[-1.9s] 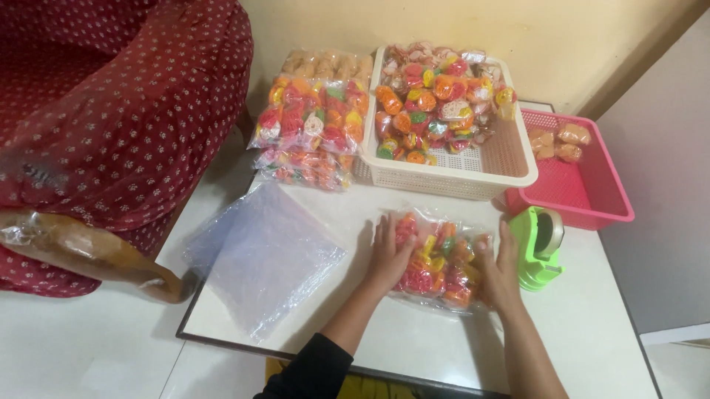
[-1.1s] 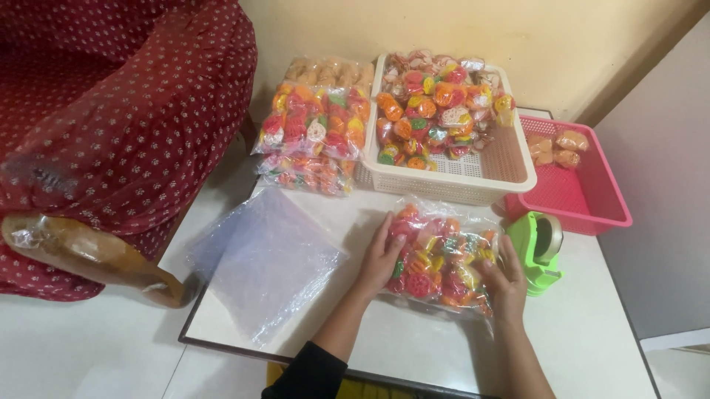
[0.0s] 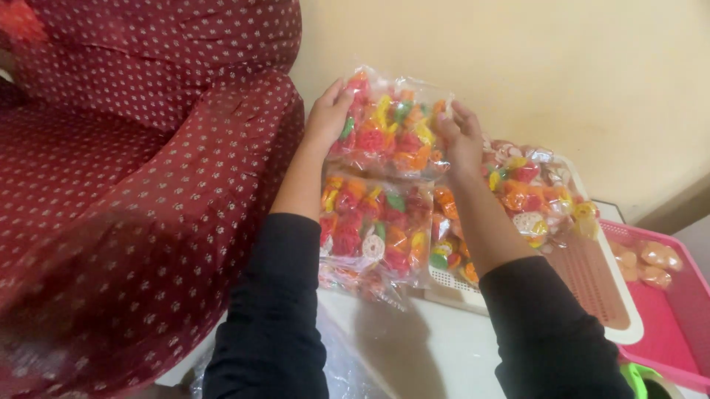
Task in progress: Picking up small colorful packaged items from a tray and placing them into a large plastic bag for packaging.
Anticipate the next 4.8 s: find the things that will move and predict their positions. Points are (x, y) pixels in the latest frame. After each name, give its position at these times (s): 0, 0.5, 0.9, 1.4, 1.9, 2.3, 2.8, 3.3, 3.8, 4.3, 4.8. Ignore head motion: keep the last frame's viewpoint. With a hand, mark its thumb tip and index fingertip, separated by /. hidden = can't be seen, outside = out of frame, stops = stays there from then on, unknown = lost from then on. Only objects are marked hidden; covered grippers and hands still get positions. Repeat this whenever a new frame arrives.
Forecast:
large clear plastic bag: (344, 368) (344, 368) (344, 368) (344, 368) (344, 368) (339, 394) (338, 392) (394, 377) (484, 386) outside outside
left hand: (355, 89)/(343, 79) (360, 90)/(347, 88) (370, 100)/(365, 82) (454, 158)/(460, 119) (409, 330)/(405, 309) (426, 355)/(407, 328) (429, 353)/(433, 330) outside (441, 397)/(437, 361) outside (479, 398)/(476, 360)
right hand: (442, 116)/(457, 103) (434, 116)/(444, 111) (425, 117)/(449, 98) (486, 179)/(482, 153) (410, 383)/(407, 354) (450, 381)/(440, 375) (446, 384)/(434, 368) (471, 347)/(458, 339) (530, 366)/(518, 358) outside/(548, 371) outside/(513, 366)

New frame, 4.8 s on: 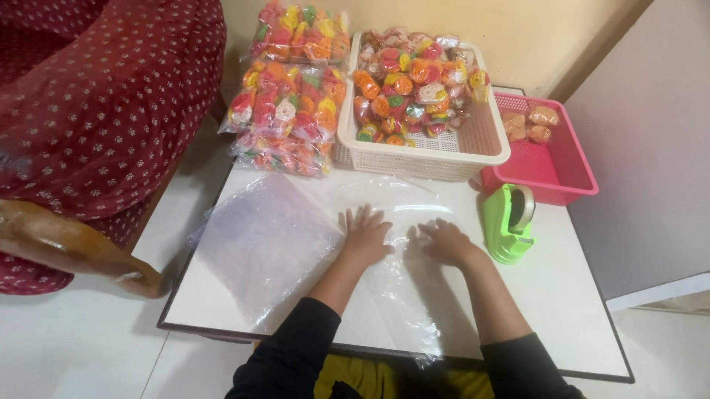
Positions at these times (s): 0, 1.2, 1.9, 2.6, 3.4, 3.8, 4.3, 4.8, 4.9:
large clear plastic bag: (405, 260) (411, 226) (398, 206) (406, 227) (429, 228) (428, 244) (423, 249) (428, 250) (431, 252)
small snack packet with green and orange pieces: (380, 107) (380, 107) (383, 108) (407, 222) (404, 187) (406, 191) (410, 200) (400, 196) (403, 200)
left hand: (391, 247)/(391, 224) (412, 245)/(413, 244) (407, 220)/(412, 225) (388, 209)/(393, 195) (439, 288)/(456, 266) (426, 231)/(395, 211) (435, 269)/(414, 236) (416, 222)/(409, 191) (415, 218)/(401, 188)
right hand: (424, 247)/(419, 225) (426, 200)/(425, 204) (396, 117)/(393, 100) (412, 225)/(406, 225) (411, 190)/(413, 177) (428, 186)/(423, 190) (411, 194)/(426, 199) (397, 211)/(416, 193) (408, 212)/(420, 196)

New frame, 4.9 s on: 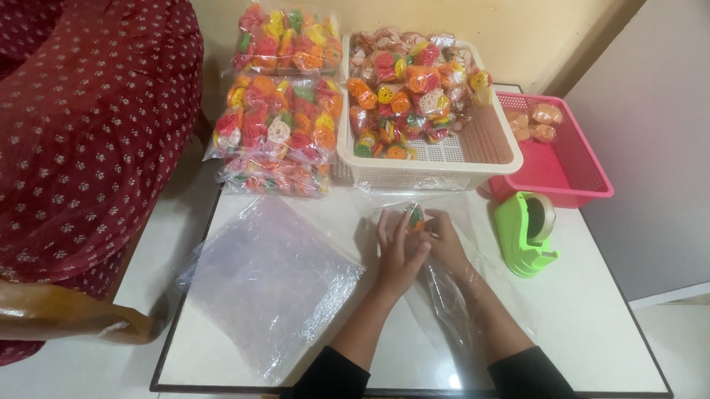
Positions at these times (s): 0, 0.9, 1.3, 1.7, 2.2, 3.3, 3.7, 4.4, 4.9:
large clear plastic bag: (449, 277) (443, 276) (443, 280) (445, 281) (445, 284) (422, 271) (416, 269) (421, 254) (423, 251)
small snack packet with green and orange pieces: (413, 221) (394, 216) (393, 216) (389, 216) (393, 216) (367, 193) (366, 191) (371, 190) (373, 188)
left hand: (430, 243)/(411, 209) (456, 265)/(463, 254) (452, 272)/(452, 252) (385, 217)/(375, 201) (392, 217)/(381, 198) (377, 210)/(382, 197) (375, 208)/(374, 193) (382, 210)/(382, 193) (380, 207)/(382, 191)
right hand: (417, 231)/(427, 212) (407, 230)/(412, 202) (401, 245)/(401, 207) (403, 230)/(401, 211) (395, 232)/(407, 202) (445, 292)/(424, 262) (483, 238)/(453, 233) (403, 111)/(423, 65) (418, 143)/(417, 115)

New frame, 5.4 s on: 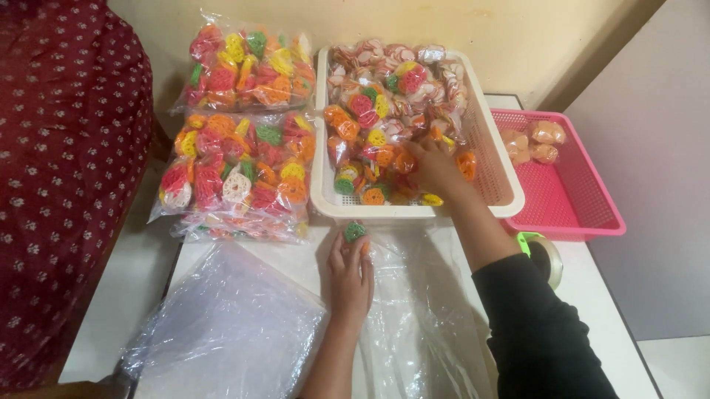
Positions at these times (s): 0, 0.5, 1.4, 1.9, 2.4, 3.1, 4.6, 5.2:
large clear plastic bag: (415, 313) (418, 334) (424, 336) (419, 346) (415, 337) (424, 334) (422, 331) (424, 325)
small snack packet with green and orange pieces: (356, 236) (357, 245) (358, 270) (358, 270) (360, 263) (365, 256) (361, 256) (360, 252)
small snack packet with red and orange pieces: (406, 160) (437, 230) (432, 343) (401, 283) (387, 265) (394, 258) (378, 248) (377, 243)
left hand: (366, 257)/(368, 237) (362, 263)/(360, 233) (400, 303)/(408, 286) (475, 386)/(476, 380) (351, 267)/(340, 247) (357, 266)/(353, 240) (397, 283)/(403, 270) (392, 279)/(396, 254)
right hand: (407, 181)/(403, 145) (449, 236)/(434, 204) (433, 359)/(419, 315) (389, 304)/(396, 277) (388, 275)/(408, 251) (374, 267)/(397, 241) (365, 269)/(381, 242) (376, 258)/(387, 257)

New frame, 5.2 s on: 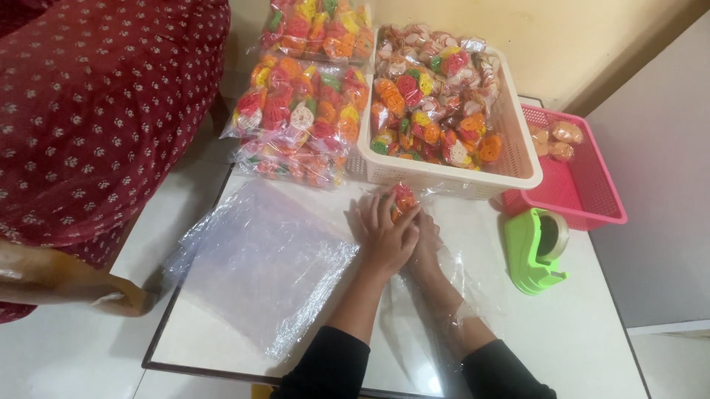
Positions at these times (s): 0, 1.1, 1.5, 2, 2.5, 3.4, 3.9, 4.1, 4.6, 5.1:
large clear plastic bag: (435, 277) (439, 275) (436, 280) (439, 278) (443, 280) (450, 279) (438, 273) (431, 270) (442, 290) (437, 279)
small snack packet with green and orange pieces: (389, 202) (385, 202) (384, 202) (391, 200) (395, 205) (392, 210) (377, 205) (369, 202) (386, 202) (382, 200)
small snack packet with red and orange pieces: (404, 198) (402, 200) (405, 197) (407, 202) (410, 199) (406, 210) (394, 205) (386, 202) (402, 207) (402, 207)
left hand: (414, 229)/(420, 209) (415, 230)/(426, 207) (422, 234)/(431, 220) (407, 220)/(409, 194) (413, 224)/(424, 202) (408, 224)/(415, 212) (393, 218)/(398, 202) (386, 215)/(391, 200) (400, 222)/(406, 196) (398, 219)/(397, 191)
right hand: (398, 216)/(407, 218) (384, 234)/(409, 206) (391, 228)/(411, 201) (390, 224)/(418, 200) (382, 232)/(415, 200) (439, 311)/(416, 276) (485, 322)/(433, 288) (496, 335)/(469, 319) (472, 164)/(468, 155) (443, 153)/(445, 146)

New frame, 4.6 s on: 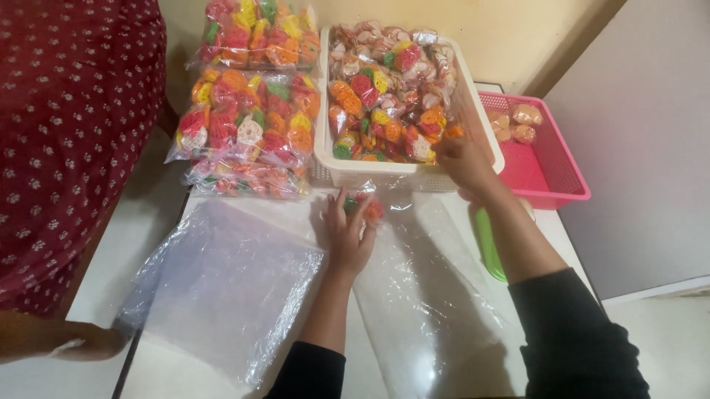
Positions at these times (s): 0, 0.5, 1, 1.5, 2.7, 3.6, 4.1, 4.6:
large clear plastic bag: (419, 288) (413, 277) (425, 289) (416, 291) (415, 269) (410, 269) (426, 278) (436, 270)
small snack packet with green and orange pieces: (352, 206) (349, 205) (347, 217) (347, 217) (347, 217) (346, 216) (383, 212) (390, 208)
small snack packet with red and orange pieces: (371, 209) (371, 209) (375, 215) (375, 215) (375, 215) (372, 220) (399, 224) (402, 227)
small snack packet with red, yellow and orange pieces: (419, 145) (418, 139) (466, 164) (456, 230) (422, 290) stops
left hand: (371, 224)/(373, 197) (369, 222)/(363, 193) (411, 267)/(411, 254) (434, 361)/(432, 331) (401, 235)/(404, 224) (352, 233)/(329, 212) (397, 229)/(399, 214) (381, 217)/(374, 198)
right hand: (436, 157)/(432, 149) (407, 149)/(409, 141) (491, 173)/(478, 153) (486, 234)/(460, 202) (428, 298)/(415, 283) (359, 221)/(366, 213) (372, 250)/(396, 220) (382, 239)/(407, 204)

